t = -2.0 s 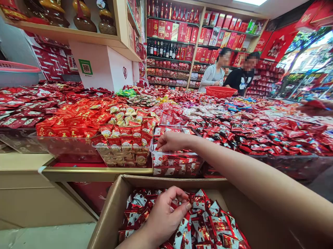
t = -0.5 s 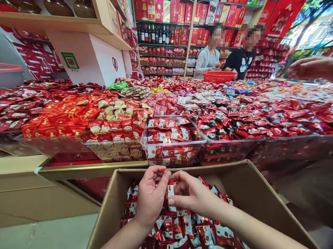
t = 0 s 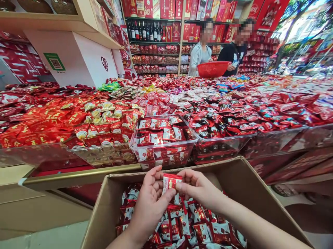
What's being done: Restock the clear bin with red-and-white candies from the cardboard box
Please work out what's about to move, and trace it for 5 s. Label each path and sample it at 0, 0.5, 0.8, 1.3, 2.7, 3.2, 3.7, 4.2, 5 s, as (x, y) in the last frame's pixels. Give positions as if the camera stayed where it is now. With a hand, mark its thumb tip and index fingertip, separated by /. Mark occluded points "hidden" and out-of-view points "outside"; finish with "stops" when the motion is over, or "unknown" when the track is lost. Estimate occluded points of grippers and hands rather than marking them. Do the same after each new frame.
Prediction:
red-and-white candy packet: (171, 184) (173, 175) (169, 183) (172, 191) (156, 139) (157, 138) (169, 134) stops
left hand: (173, 187)/(162, 167) (166, 179)/(160, 168) (158, 176)/(160, 167) unknown
right hand: (177, 186)/(178, 184) (184, 184)/(185, 184) (183, 191)/(176, 191) (180, 198)/(171, 171) (167, 146)/(161, 146) (164, 143)/(163, 144) (187, 164)/(183, 165) (203, 190)/(198, 192) (197, 197)/(195, 193)

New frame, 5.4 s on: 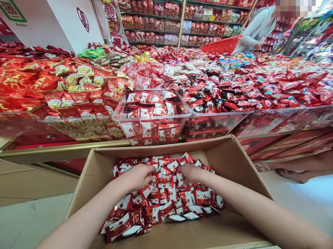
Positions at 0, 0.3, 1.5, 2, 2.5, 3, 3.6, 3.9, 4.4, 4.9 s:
red-and-white candy packet: hidden (168, 171) (162, 159) (159, 166) (150, 94) (125, 115) (125, 118) (124, 116) (130, 114) (130, 114)
left hand: (155, 178)/(158, 175) (165, 180)/(168, 169) (163, 165)/(161, 162) (152, 161)/(157, 159) (147, 161)/(154, 158) (156, 173)/(160, 164) (160, 177)/(165, 172) (163, 179)/(168, 176) (156, 198)/(161, 188) (159, 181)/(161, 172)
right hand: (186, 187)/(180, 175) (173, 170)/(174, 173) (170, 153)/(168, 158) (163, 154)/(158, 150) (142, 97)/(140, 95) (119, 118)/(125, 123) (125, 122)/(124, 124) (125, 119)/(124, 122) (187, 169)/(184, 170) (184, 162)/(185, 162)

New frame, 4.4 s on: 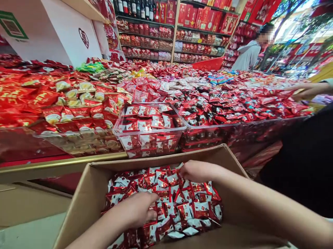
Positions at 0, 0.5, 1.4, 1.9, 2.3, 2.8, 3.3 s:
red-and-white candy packet: hidden (178, 169) (166, 118) (142, 126) (141, 125) (144, 126) (144, 126)
left hand: (156, 214)/(160, 203) (158, 195)/(159, 184) (163, 193)/(166, 184) (161, 201)/(165, 194) (161, 204)/(165, 196) (158, 206)/(163, 198) (153, 210)/(156, 201)
right hand: (186, 180)/(183, 181) (182, 173)/(183, 173) (178, 130)/(174, 127) (149, 129)/(149, 131) (146, 131)/(150, 135) (149, 125)/(150, 126) unknown

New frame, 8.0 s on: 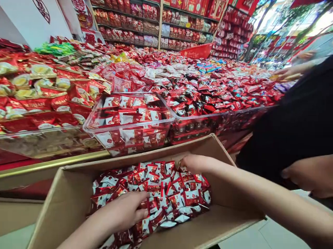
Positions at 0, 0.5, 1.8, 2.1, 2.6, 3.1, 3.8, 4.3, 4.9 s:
red-and-white candy packet: hidden (183, 168) (160, 190) (157, 103) (136, 115) (133, 118) hidden hidden hidden
left hand: (145, 211)/(151, 196) (144, 210)/(149, 196) (153, 187)/(162, 182) (122, 117)/(129, 116) (124, 124)/(132, 125) (119, 128)/(123, 132) (126, 119)/(124, 123) unknown
right hand: (190, 170)/(183, 171) (189, 177)/(184, 165) (161, 195)/(157, 194) (165, 102)/(164, 98) (149, 124)/(147, 123) (149, 126)/(144, 126) (157, 117)/(153, 121) (191, 195)/(192, 191) (182, 191)/(180, 188)

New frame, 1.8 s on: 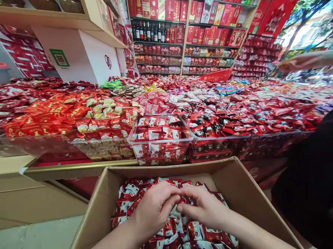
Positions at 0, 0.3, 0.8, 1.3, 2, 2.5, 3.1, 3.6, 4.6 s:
red-and-white candy packet: (181, 201) (182, 126) (165, 133) (162, 135) hidden hidden hidden hidden hidden
red-and-white candy packet: hidden hidden hidden hidden hidden hidden (195, 199) (186, 176) (172, 121)
left hand: (175, 196)/(183, 193) (157, 134)/(160, 134) (156, 139)/(160, 140) (152, 142)/(154, 145) (157, 135)/(154, 137) unknown
right hand: (181, 206)/(177, 205) (189, 126)/(188, 122) (174, 140)/(172, 140) (173, 142)/(170, 142) (181, 136)/(178, 138) (211, 223)/(213, 219) (202, 214)/(199, 210) (193, 181)/(193, 182) (183, 128)/(182, 129)

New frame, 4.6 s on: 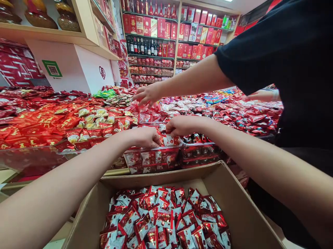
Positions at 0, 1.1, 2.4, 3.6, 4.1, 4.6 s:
red-and-white candy packet: (163, 130) (163, 139) (161, 140) hidden hidden hidden
left hand: (157, 148)/(160, 151) (154, 147)/(153, 150) (154, 146)/(152, 149) unknown
right hand: (173, 136)/(172, 137) (174, 142)/(170, 145) (176, 144)/(171, 148) unknown

